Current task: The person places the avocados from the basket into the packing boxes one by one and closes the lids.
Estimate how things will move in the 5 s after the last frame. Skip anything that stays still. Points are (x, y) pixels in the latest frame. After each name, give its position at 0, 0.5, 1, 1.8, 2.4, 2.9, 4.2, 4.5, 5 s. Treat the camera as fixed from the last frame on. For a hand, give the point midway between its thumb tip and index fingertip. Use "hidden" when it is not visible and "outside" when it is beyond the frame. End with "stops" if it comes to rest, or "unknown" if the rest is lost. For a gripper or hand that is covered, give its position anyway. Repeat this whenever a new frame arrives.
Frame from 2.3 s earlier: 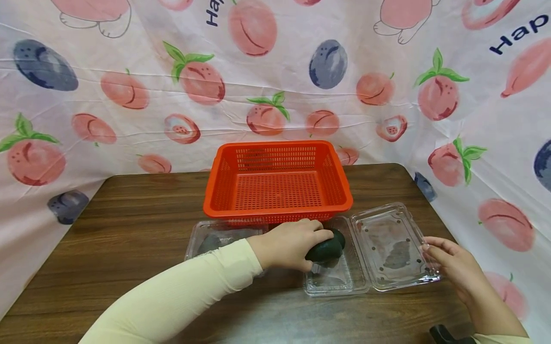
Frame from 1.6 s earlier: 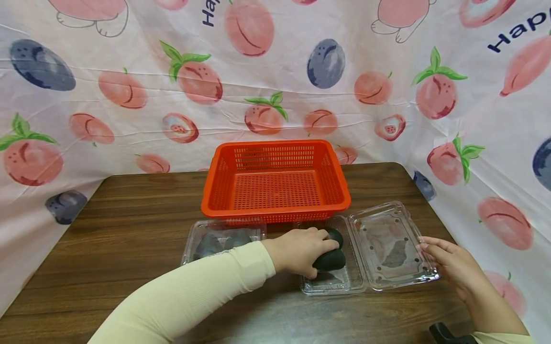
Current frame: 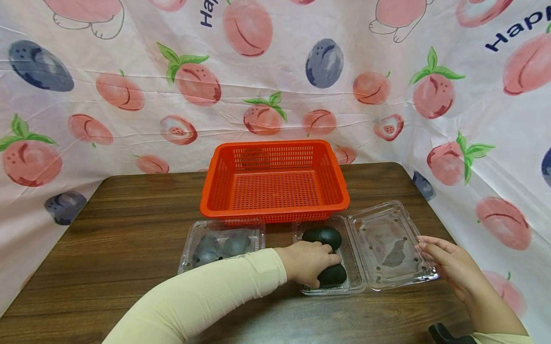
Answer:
left hand: (318, 273) (319, 272) (319, 270) (308, 246) (292, 239) (286, 235) (287, 245) (287, 250) (286, 259)
right hand: (407, 242) (407, 244) (406, 246) (406, 245) (407, 244) (407, 244) (406, 235) (406, 234) (400, 230)

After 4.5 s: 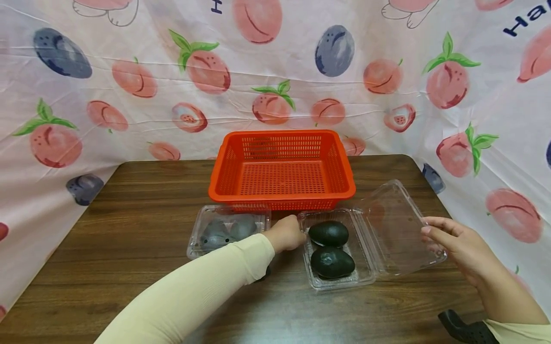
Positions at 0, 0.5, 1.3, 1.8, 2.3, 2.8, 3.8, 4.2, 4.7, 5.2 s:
clear plastic clamshell box: (362, 241) (360, 245) (357, 248) (354, 250) (348, 251) (341, 251) (340, 249) (344, 245) (347, 243) (349, 241)
left hand: (291, 237) (290, 245) (292, 252) (292, 256) (291, 258) (291, 258) (297, 253) (301, 252) stops
right hand: (410, 224) (404, 220) (389, 222) (381, 223) (367, 225) (358, 227) (344, 249) (347, 253) (349, 255) (350, 258)

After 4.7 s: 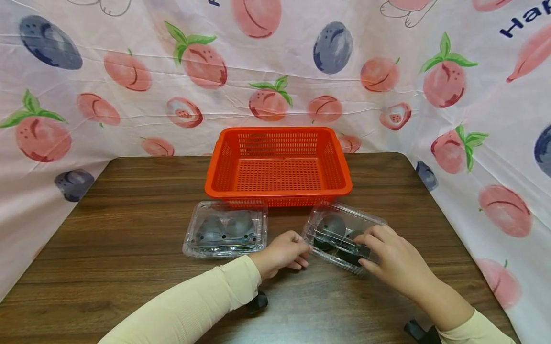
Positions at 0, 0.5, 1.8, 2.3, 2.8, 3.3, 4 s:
right hand: (347, 251) (347, 254) (350, 258) (365, 248) (378, 248) (378, 255) (374, 263)

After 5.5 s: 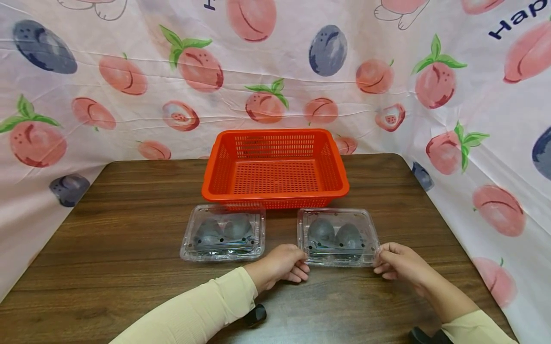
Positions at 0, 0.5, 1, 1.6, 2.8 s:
right hand: (366, 257) (361, 252) (360, 250) (360, 250) (359, 245)

